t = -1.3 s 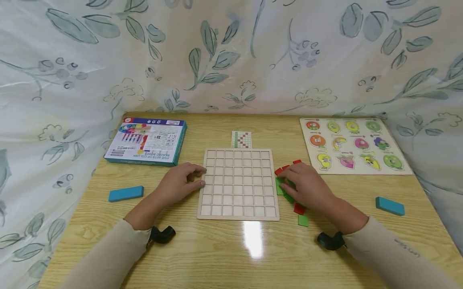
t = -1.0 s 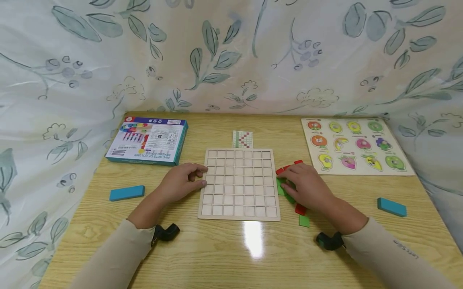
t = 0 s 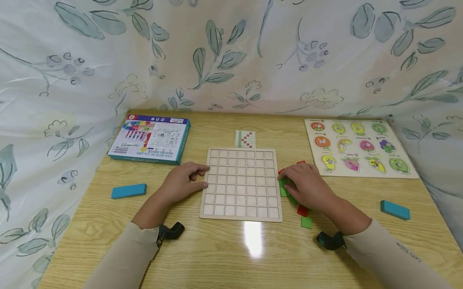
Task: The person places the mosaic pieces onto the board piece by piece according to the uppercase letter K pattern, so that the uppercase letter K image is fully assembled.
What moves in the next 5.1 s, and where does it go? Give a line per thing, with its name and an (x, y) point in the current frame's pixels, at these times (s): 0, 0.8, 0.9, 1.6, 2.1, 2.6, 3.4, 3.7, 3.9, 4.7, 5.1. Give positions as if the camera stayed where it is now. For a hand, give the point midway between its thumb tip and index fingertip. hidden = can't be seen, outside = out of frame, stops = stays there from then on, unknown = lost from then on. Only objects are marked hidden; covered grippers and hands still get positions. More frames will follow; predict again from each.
green square mosaic tile: (281, 182) (281, 180) (281, 180) (263, 170) (251, 169) (240, 163) (225, 154) stops
right hand: (284, 183) (283, 178) (282, 177) (263, 168) (252, 166) (240, 159) (224, 149) (222, 149) (222, 149) (222, 154) (222, 154)

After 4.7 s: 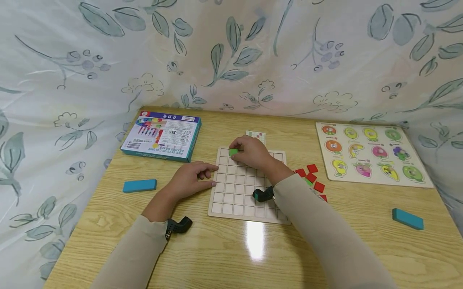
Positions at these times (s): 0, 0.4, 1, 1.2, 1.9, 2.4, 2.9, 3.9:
right hand: (232, 153) (232, 153) (232, 151) (236, 152) (258, 168) (273, 182) (292, 193) (298, 192)

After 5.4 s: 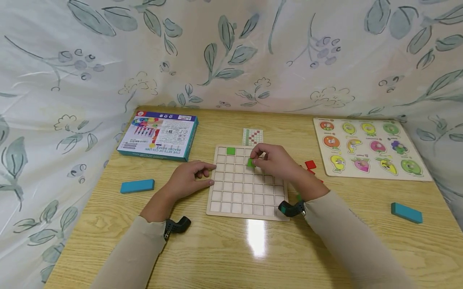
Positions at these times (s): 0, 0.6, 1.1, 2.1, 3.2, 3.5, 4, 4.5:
green square mosaic tile: (250, 163) (231, 158) stops
right hand: (253, 161) (234, 155) (231, 156) (230, 160) (254, 169) (269, 176) (293, 189) (302, 197)

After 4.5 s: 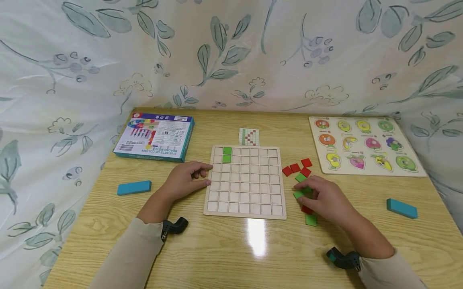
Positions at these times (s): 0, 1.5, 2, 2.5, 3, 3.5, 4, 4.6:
green square mosaic tile: (298, 195) (282, 174) (256, 171) (234, 164) (225, 165) stops
right hand: (298, 195) (282, 173) (256, 169) (234, 164) (224, 163) (224, 166) stops

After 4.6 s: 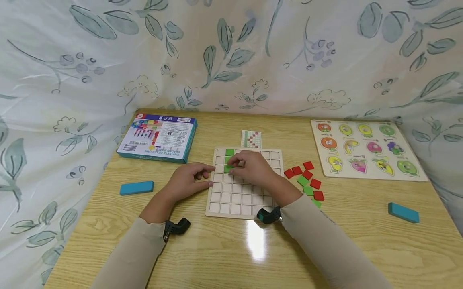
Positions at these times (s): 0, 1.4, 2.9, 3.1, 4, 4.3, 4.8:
green square mosaic tile: (302, 181) (302, 181) (297, 184) (297, 185) (268, 179) (256, 179) (236, 179)
right hand: (230, 169) (289, 178) (298, 186) (299, 185) (268, 180) (256, 181) (236, 180)

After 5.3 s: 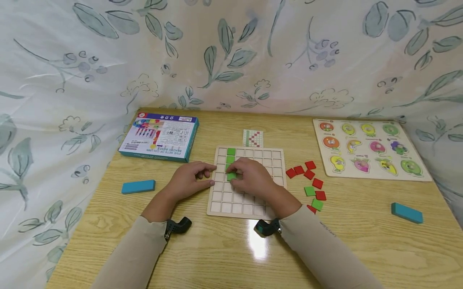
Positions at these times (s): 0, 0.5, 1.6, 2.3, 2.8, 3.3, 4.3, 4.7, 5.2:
green square mosaic tile: (310, 191) (310, 191) (310, 191) (310, 191) (310, 191) (310, 191) (307, 192) (305, 191) (293, 188)
right hand: (231, 177) (228, 178) (233, 181) (258, 186) (282, 186) (303, 188) (305, 194) (303, 193) (292, 190)

